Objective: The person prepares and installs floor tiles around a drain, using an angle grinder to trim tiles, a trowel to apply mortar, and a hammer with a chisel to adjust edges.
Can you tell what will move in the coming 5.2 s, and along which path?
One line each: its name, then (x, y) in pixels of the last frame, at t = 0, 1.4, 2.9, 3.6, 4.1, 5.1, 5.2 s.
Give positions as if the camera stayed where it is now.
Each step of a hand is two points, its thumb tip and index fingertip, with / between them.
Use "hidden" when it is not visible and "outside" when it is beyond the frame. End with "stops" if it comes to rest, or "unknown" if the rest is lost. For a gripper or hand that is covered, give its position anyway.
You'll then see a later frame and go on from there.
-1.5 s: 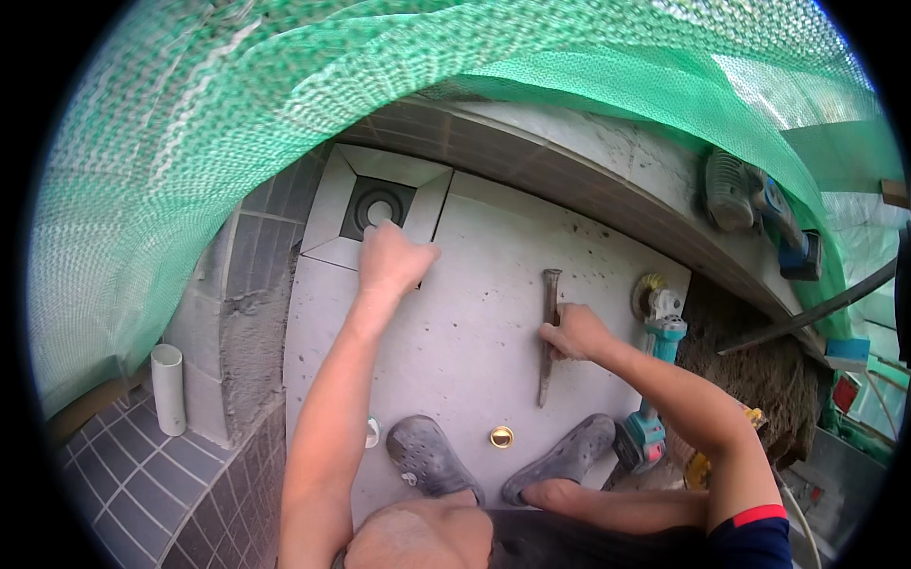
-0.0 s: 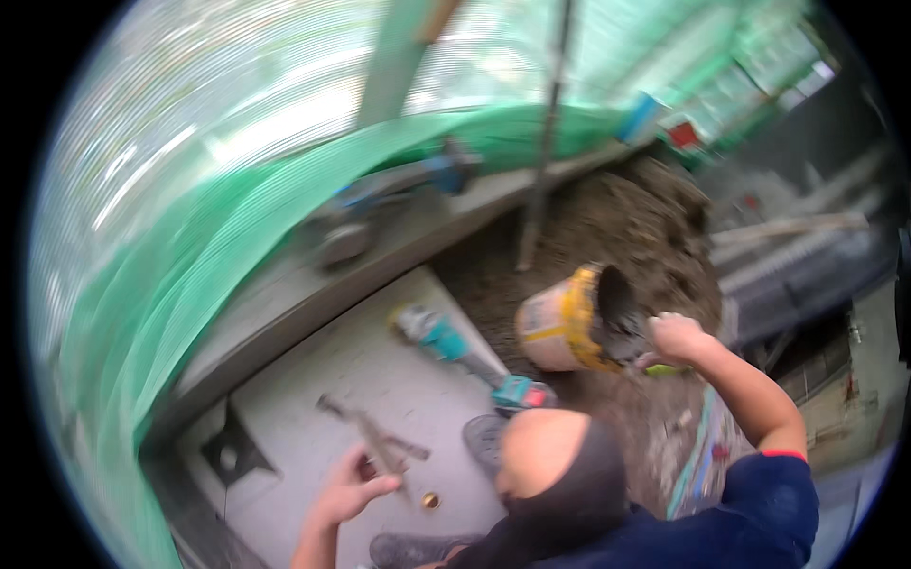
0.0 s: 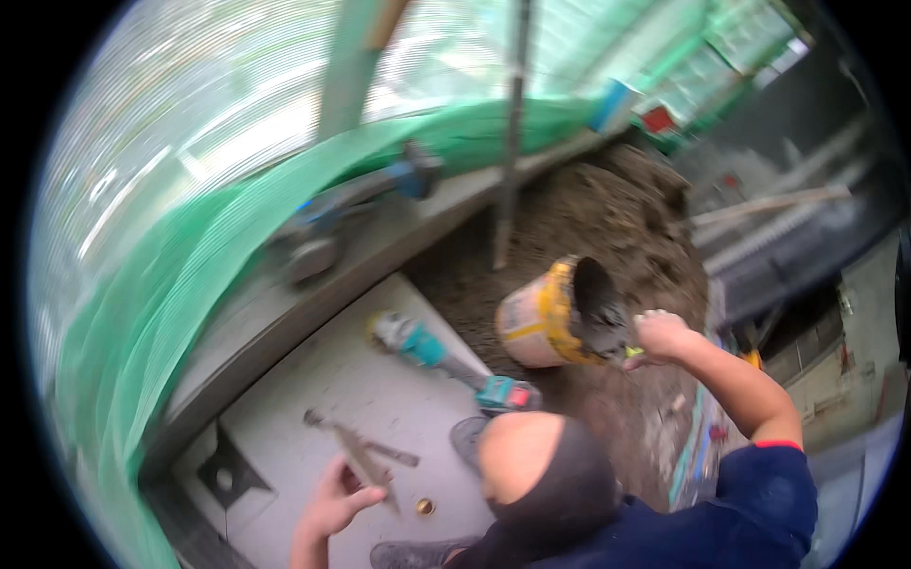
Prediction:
trapezoid cut tile piece: (364, 465) (396, 358) (464, 320) (440, 310) (452, 303) (455, 314) (461, 318)
green-handled trowel: (611, 334) (590, 321) (528, 330) (557, 321) (512, 345) (502, 317) (499, 317)
left hand: (386, 495)/(368, 445) (389, 339)/(404, 356) (447, 294)/(465, 300) (418, 290)/(434, 294) (434, 282)/(452, 287) (443, 298)/(455, 314) (450, 300)/(462, 318)
right hand: (628, 373)/(644, 330) (569, 320)/(567, 322) (554, 397)/(561, 379) (577, 385)/(574, 360) (581, 344)/(568, 389) (567, 331)/(560, 368) (561, 331)/(556, 368)

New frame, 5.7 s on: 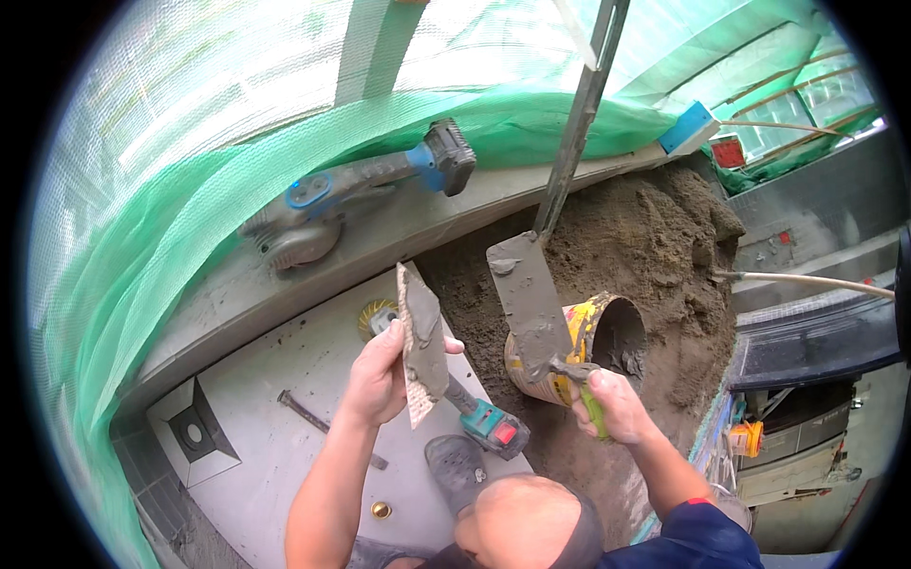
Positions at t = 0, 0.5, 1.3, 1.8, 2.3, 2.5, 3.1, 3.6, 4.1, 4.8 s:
trapezoid cut tile piece: (421, 343) (440, 364) (401, 319) (402, 314) (405, 323) (394, 318) (387, 321) (390, 319) (356, 321) (210, 434)
green-handled trowel: (539, 321) (517, 339) (496, 371) (494, 381) (503, 361) (510, 352) (500, 394) (526, 350) (626, 361) (622, 382)
left hand: (396, 322)/(436, 320) (411, 344)/(467, 323) (417, 332)/(410, 295) (431, 331)/(397, 286) (429, 346)/(393, 293) (415, 342)/(379, 286) (364, 326)/(387, 293) (414, 353)/(387, 289) (391, 343)/(381, 302) (228, 440)/(206, 444)
right hand: (591, 369)/(574, 397) (583, 397)/(581, 382) (572, 390)/(550, 433) (543, 422)/(521, 448) (554, 399)/(532, 432) (566, 395)/(539, 425) (516, 436)/(522, 411) (585, 413)/(552, 422) (647, 413)/(626, 424) (632, 418)/(632, 402)

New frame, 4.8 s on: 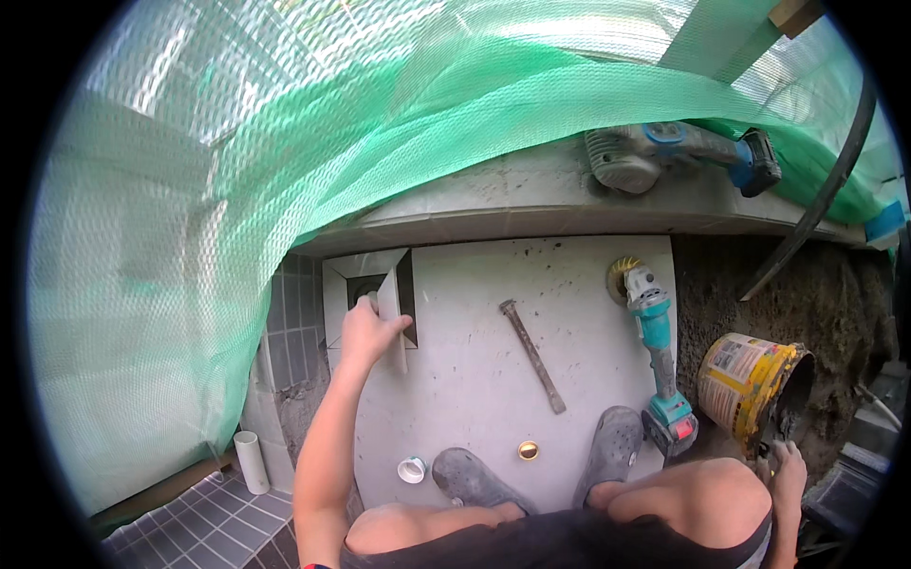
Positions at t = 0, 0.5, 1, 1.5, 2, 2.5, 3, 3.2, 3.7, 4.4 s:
trapezoid cut tile piece: (391, 309) (404, 288) (405, 286) (402, 286) (406, 295) stops
steel chisel: (532, 356) (532, 356) (532, 356) (532, 356) (536, 350) (441, 314) (437, 311) (438, 311) (439, 306) (442, 302)
left hand: (406, 322)/(376, 317) (417, 300)/(390, 298) (418, 296)/(395, 298) (414, 297)/(393, 297) (414, 335)/(391, 315) (424, 336)/(404, 315) (423, 337)/(403, 316) (423, 336)/(403, 316) (422, 336)/(402, 316) (443, 367)/(422, 343)
right hand: (766, 468)/(774, 454) (657, 492)/(658, 476) (665, 475)/(663, 462) (607, 386)/(610, 368) (536, 364)/(551, 350) (473, 341)/(453, 312) (464, 330)/(443, 310) (467, 331)/(447, 312) (463, 325)/(449, 307) (466, 318)/(450, 301)

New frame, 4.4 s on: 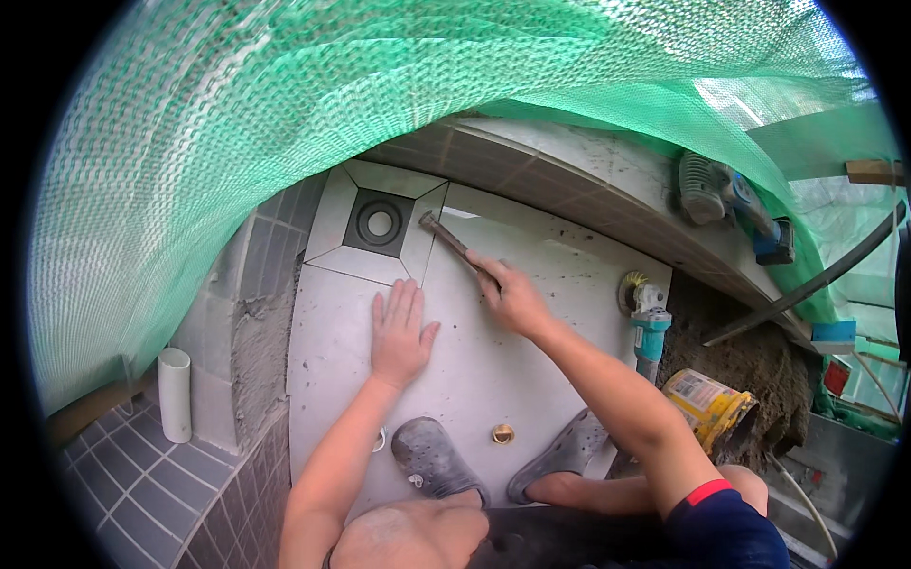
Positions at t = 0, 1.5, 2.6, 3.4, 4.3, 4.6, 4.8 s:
steel chisel: (464, 252) (470, 279) (466, 250) (459, 246) (458, 269) stops
left hand: (432, 324)/(417, 290) (435, 323)/(415, 289) (418, 277)/(404, 245) (419, 279)/(403, 248) (440, 329)/(417, 285) stops
right hand: (481, 277)/(470, 254) (501, 305)/(481, 284) (487, 276)/(474, 251) (478, 272)/(466, 249) (484, 296)/(470, 274) stops

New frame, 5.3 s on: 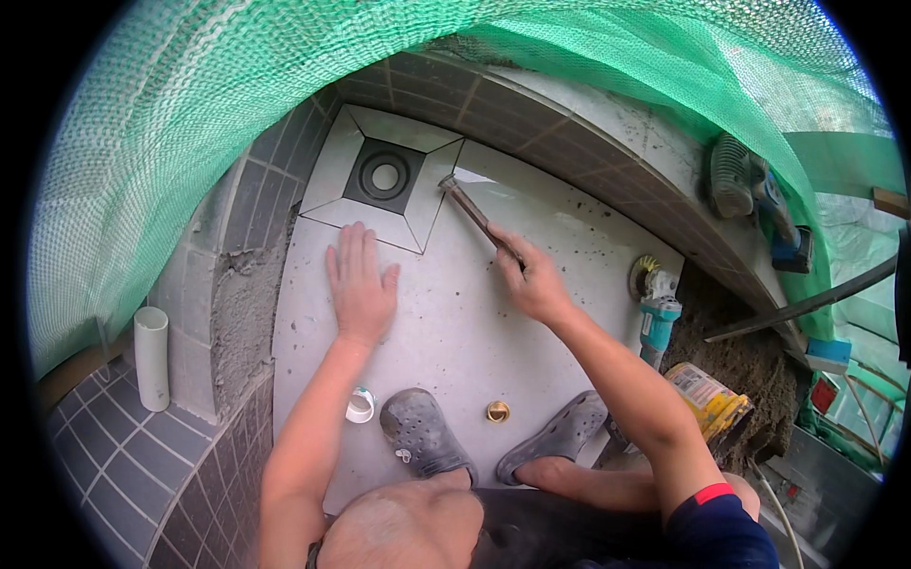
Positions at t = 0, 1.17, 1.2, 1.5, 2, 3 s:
steel chisel: (483, 223) (466, 226) (466, 224) (468, 224) (517, 208) (472, 207)
left hand: (394, 269)/(368, 232) (422, 235)/(405, 199) stops
right hand: (501, 254)/(492, 229) (486, 263)/(476, 233) (486, 262)/(476, 232) (489, 256)/(480, 233) (525, 242)/(525, 214) (492, 241)/(485, 214)

